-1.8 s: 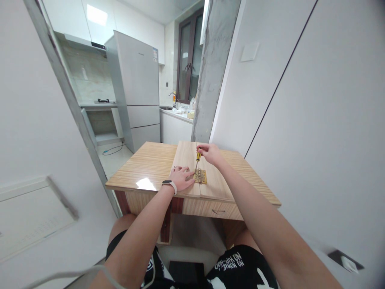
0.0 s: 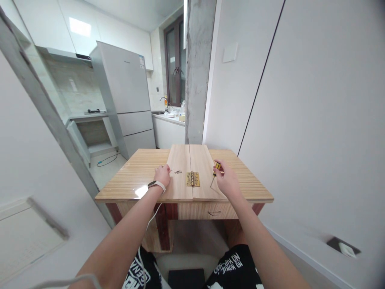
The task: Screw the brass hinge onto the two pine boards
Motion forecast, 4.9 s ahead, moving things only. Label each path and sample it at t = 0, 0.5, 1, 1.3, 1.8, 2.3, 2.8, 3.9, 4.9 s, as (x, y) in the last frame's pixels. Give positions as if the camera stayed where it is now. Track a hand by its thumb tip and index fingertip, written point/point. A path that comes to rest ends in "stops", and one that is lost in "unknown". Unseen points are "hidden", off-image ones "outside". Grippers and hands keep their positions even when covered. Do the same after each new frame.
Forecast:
yellow and black screwdriver: (215, 172) (217, 173) (217, 173) (219, 173) (217, 173) (216, 173) (203, 161) (199, 159) (198, 161)
small metal screw: (171, 170) (192, 170) (194, 171) (195, 171) (197, 172) (199, 176) (197, 175) (195, 175) (193, 175)
left hand: (170, 171)/(171, 172) (190, 171)/(192, 172) (197, 172)/(196, 172) (195, 172)/(195, 173) (194, 173)/(196, 173) (196, 175)/(199, 176) (195, 176)/(197, 173) (186, 175)/(185, 167) (180, 181)/(175, 171)
right hand: (215, 169)/(213, 161) (217, 170)/(214, 162) (218, 171)/(215, 163) (219, 171)/(216, 163) (218, 171)/(215, 164) (215, 170)/(213, 162) (205, 157)/(203, 151) (202, 156)/(197, 152) (198, 155)/(201, 155)

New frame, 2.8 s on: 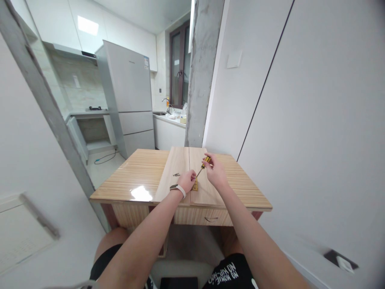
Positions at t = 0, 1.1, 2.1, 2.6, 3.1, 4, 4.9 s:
yellow and black screwdriver: (203, 166) (199, 163) (198, 165) stops
left hand: (194, 180)/(196, 178) (185, 179)/(184, 170) (178, 185)/(174, 174) stops
right hand: (205, 162)/(203, 155) (202, 160)/(197, 156) (198, 159)/(201, 159) (194, 159)/(196, 158) (196, 158)/(198, 158) (198, 158)/(197, 159) (194, 157)/(202, 160)

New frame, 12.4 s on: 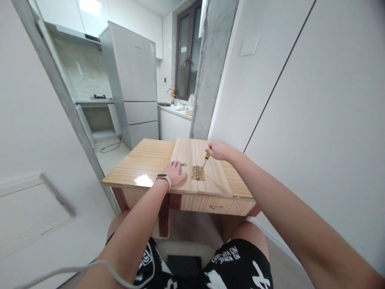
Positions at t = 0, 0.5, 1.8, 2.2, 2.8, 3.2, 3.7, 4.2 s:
right hand: (206, 150)/(210, 151) (210, 151)/(215, 153) (210, 152)/(214, 154) (212, 155)/(214, 155) (213, 151)/(218, 155) (213, 155)/(212, 155) (212, 154)/(215, 155) (210, 153)/(215, 155)

